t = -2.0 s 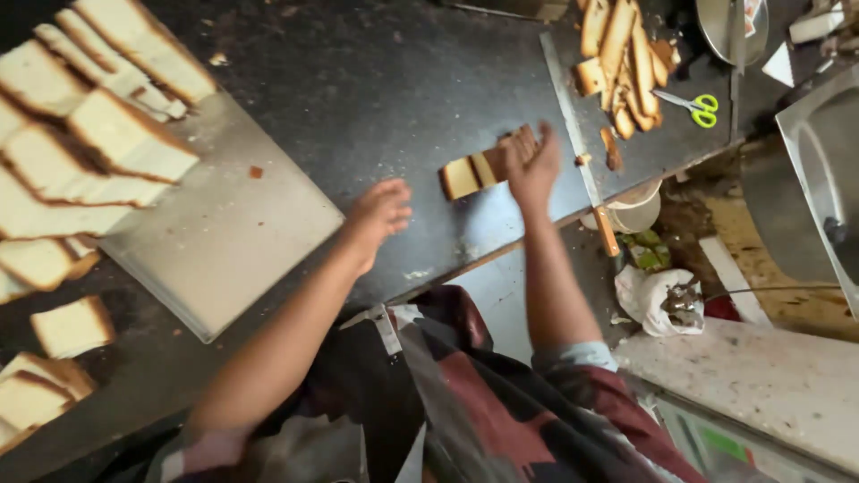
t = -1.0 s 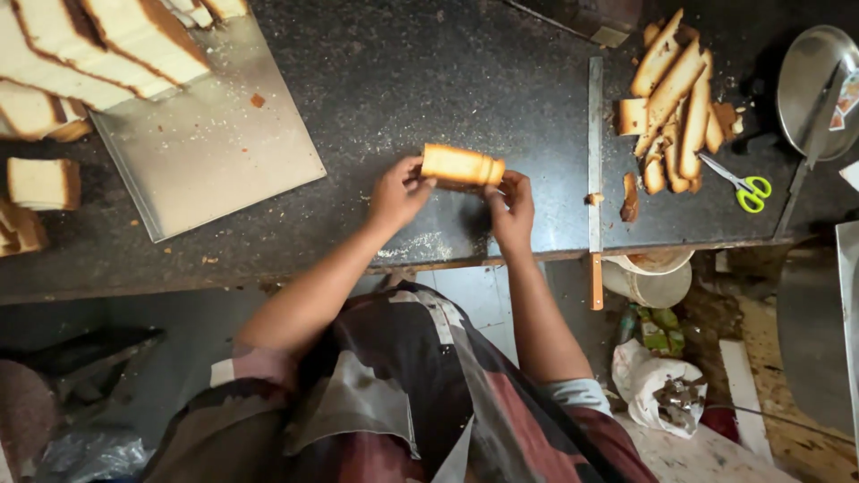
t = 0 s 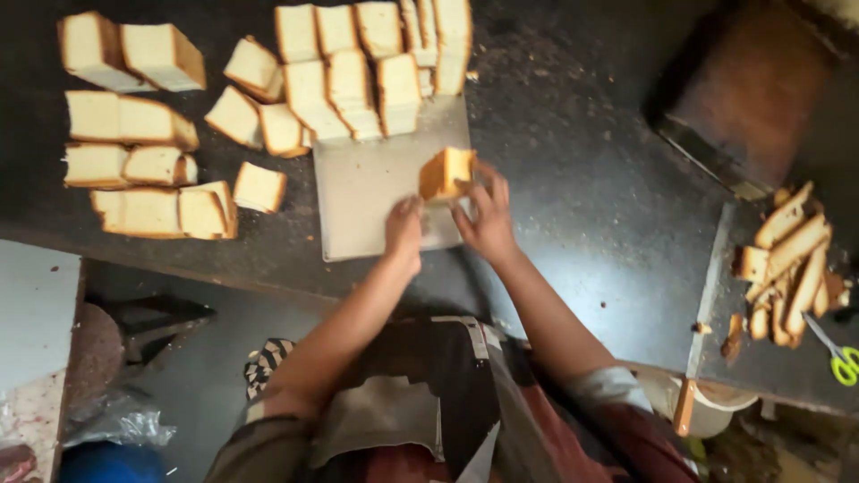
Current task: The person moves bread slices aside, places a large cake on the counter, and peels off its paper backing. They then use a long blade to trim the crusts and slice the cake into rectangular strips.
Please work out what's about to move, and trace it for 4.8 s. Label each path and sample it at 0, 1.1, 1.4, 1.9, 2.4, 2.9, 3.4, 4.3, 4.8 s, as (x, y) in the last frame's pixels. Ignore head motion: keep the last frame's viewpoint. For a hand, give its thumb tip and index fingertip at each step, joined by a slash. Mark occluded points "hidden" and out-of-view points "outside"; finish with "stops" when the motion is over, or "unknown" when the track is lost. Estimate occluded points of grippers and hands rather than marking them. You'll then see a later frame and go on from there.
long knife with wooden handle: (706, 315) (706, 315) (706, 315) (706, 315) (735, 308) (722, 335) (721, 317) (729, 337) (729, 337)
small square cake piece: (752, 263) (752, 263) (752, 263) (752, 263) (752, 263) (724, 270) (688, 279) (424, 126) (424, 126)
left hand: (418, 203)/(421, 201) (352, 211)/(355, 193) (316, 347)/(324, 323) (582, 363)/(591, 305) (700, 307)/(692, 260) (831, 311)/(846, 290) (728, 276)/(721, 249) (421, 211)/(416, 193) (632, 280)/(647, 225)
right hand: (457, 205)/(461, 183) (374, 252)/(361, 216) (344, 291)/(340, 271) (562, 351)/(552, 313) (720, 396)/(744, 388) (717, 407)/(730, 400) (709, 366)/(734, 356) (447, 137)/(466, 111) (650, 276)/(621, 237)

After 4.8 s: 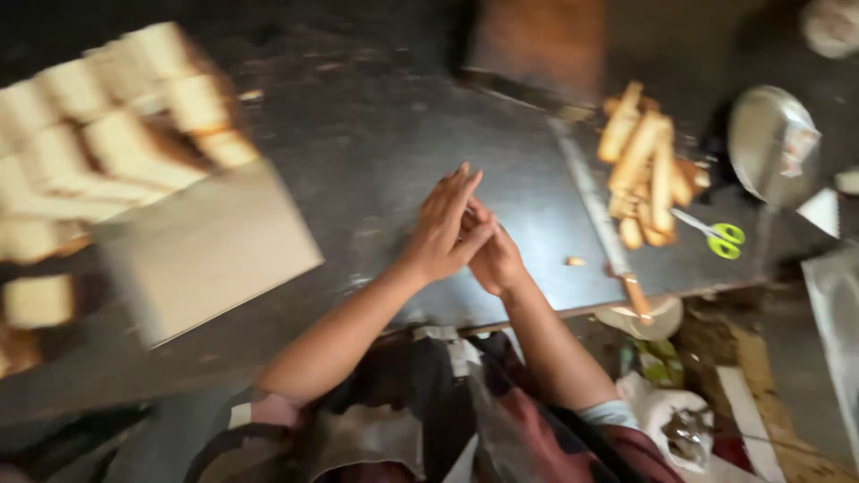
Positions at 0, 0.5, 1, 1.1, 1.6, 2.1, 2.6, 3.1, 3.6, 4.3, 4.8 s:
large square brown cake: (540, 47) (540, 47) (498, 102) (480, 117) (403, 214) (447, 241) (450, 231) (434, 240) (439, 257) (463, 252) (484, 235)
newspaper cake backing: hidden hidden hidden hidden (403, 215) (448, 242) (450, 231) (434, 240) (439, 257) (458, 246) (466, 229)
left hand: (485, 229)/(470, 176) (453, 99)/(411, 90) (456, 110)/(436, 106) (471, 137)/(436, 120) (396, 287)/(354, 277) (399, 338)/(401, 332) (425, 326)/(416, 320) (420, 314)/(361, 312) (435, 315)/(402, 294) (375, 293)/(357, 310) (486, 328)/(462, 329)
right hand: (494, 220)/(461, 194) (569, 110)/(580, 95) (546, 157)/(554, 138) (528, 194)/(520, 179) (490, 260)/(493, 245) (538, 308)/(543, 306) (526, 307)/(542, 291) (534, 290)/(531, 285) (564, 264)/(556, 261) (503, 345)/(495, 327) (553, 276)/(566, 257)

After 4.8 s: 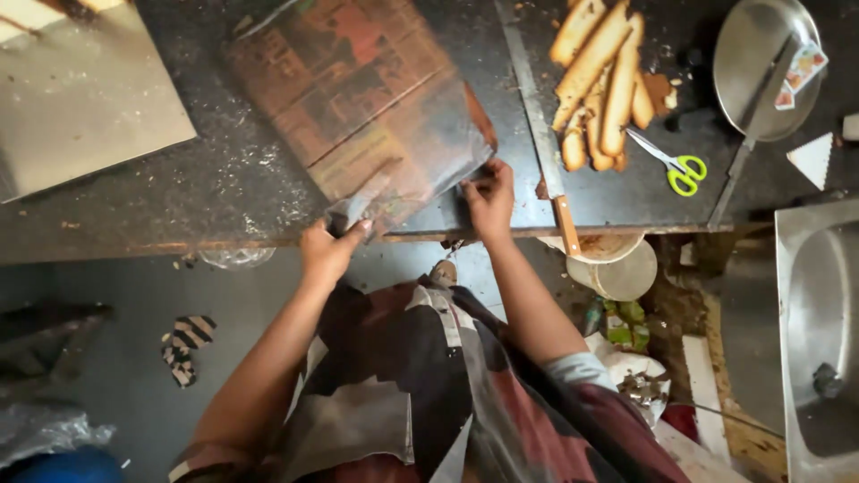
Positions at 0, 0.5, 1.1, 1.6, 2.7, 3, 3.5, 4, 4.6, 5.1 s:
newspaper cake backing: (365, 105) (361, 111) (363, 107) (356, 101) (359, 91) (364, 101) (342, 113) (337, 120) (364, 114) (345, 122)
left hand: (366, 224)/(344, 222) (362, 218)/(342, 220) (369, 224)/(342, 223) (390, 206)/(383, 208) (371, 196)/(371, 191) (378, 207)/(382, 207) (271, 267)/(263, 241) (326, 236)/(337, 240) (357, 228)/(368, 229) (334, 249)/(346, 244)
right hand: (465, 183)/(484, 163) (465, 176)/(471, 177) (472, 184)/(472, 182) (458, 177)/(470, 164) (435, 184)/(442, 191) (386, 232)/(379, 225) (379, 231)/(390, 214) (328, 259)/(327, 247) (392, 235)/(390, 227) (353, 251)/(360, 236)

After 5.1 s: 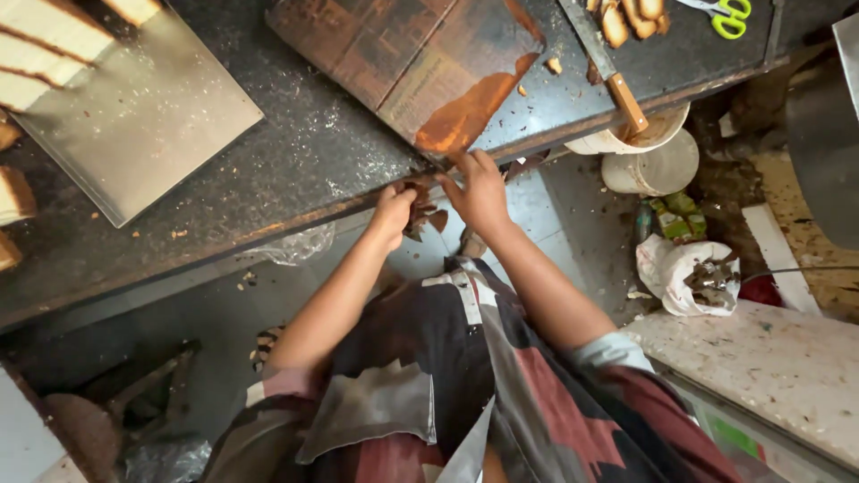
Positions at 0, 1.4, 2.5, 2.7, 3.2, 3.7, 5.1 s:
large square brown cake: (409, 54) (427, 32) (421, 8) (406, 18) (388, 25) (423, 18) (413, 24)
newspaper cake backing: (403, 51) (410, 36) (361, 4) (220, 30) (213, 141) (265, 107) (237, 146)
left hand: (415, 192)/(425, 185) (336, 171)/(340, 178) (316, 47)/(309, 31) (118, 63)/(123, 42) (206, 172)/(229, 153) (326, 129)/(311, 93) (204, 144)/(153, 104)
right hand: (446, 182)/(450, 164) (509, 117)/(506, 117) (520, 95)/(522, 95) (495, 91)/(497, 85) (262, 135)/(259, 112) (435, 129)/(435, 118) (308, 125)/(310, 115)

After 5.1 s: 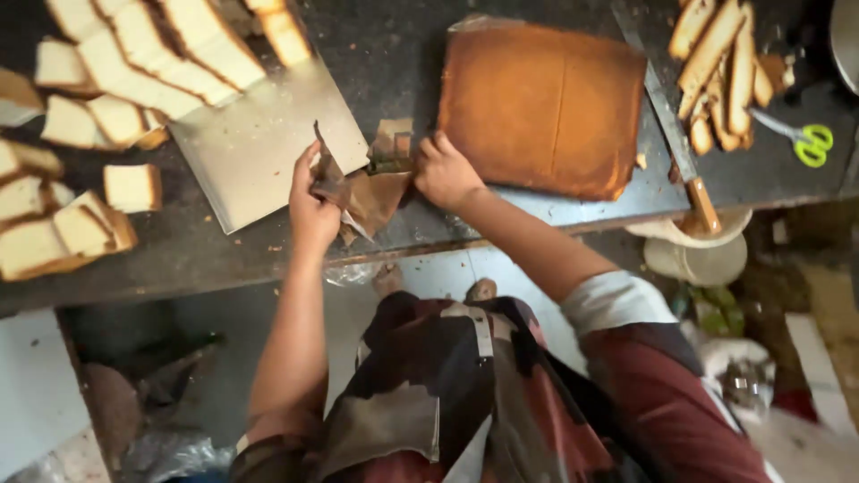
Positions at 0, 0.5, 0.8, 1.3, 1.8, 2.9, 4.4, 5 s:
large square brown cake: (540, 110) (570, 121) (521, 131) (549, 82) (525, 106) (514, 113) stops
newspaper cake backing: (365, 185) (425, 147) (390, 230) (499, 218) (497, 249) (544, 271) (510, 262) (493, 262)
left hand: (343, 180)/(316, 142) (469, 58)/(489, 35) (412, 152)/(411, 145) (517, 176)/(507, 170) (513, 215)/(520, 203) (541, 227)/(540, 222) (505, 208)/(501, 202) (488, 198)/(485, 195)
right hand: (425, 177)/(427, 168) (620, 213)/(613, 212) (597, 154)/(587, 155) (575, 182)/(578, 175) (548, 202)/(550, 191) (589, 225)/(584, 228) (537, 224)/(556, 212) (583, 217)/(591, 213)

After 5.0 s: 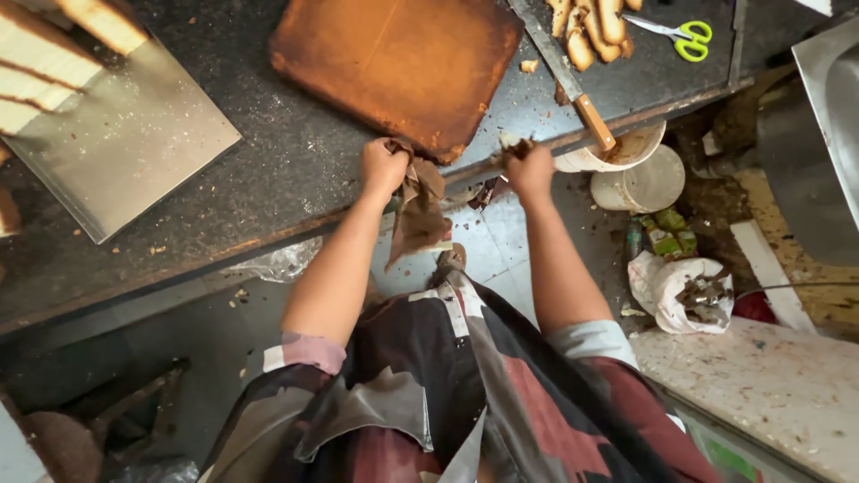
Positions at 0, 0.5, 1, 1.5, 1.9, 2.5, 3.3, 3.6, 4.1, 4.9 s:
long knife with wooden handle: (557, 64) (557, 64) (557, 64) (557, 64) (557, 64) (557, 64) (557, 64) (557, 64) (557, 64) outside
large square brown cake: (397, 60) (397, 60) (397, 60) (397, 60) (397, 60) (397, 60) (397, 60) (397, 60) (397, 60) (316, 39)
newspaper cake backing: (419, 212) (387, 206) (400, 199) (473, 190) (574, 253) (734, 318) (712, 345) (774, 379) hidden hidden
left hand: (405, 148)/(403, 146) (377, 144)/(384, 147) (357, 133)/(363, 137) (472, 163)/(484, 165) (546, 193)/(560, 195) (695, 310)/(729, 281) (690, 348)/(712, 302) (721, 358)/(760, 334) (514, 184)/(516, 146) (366, 13)/outside
right hand: (508, 153)/(516, 148) (477, 159)/(481, 155) (476, 161)/(478, 157) (481, 189)/(486, 164) (553, 223)/(564, 201) (761, 338)/(750, 306) (726, 346)/(721, 333) (751, 341)/(734, 335) (529, 174)/(549, 144) (482, 54)/(478, 80)

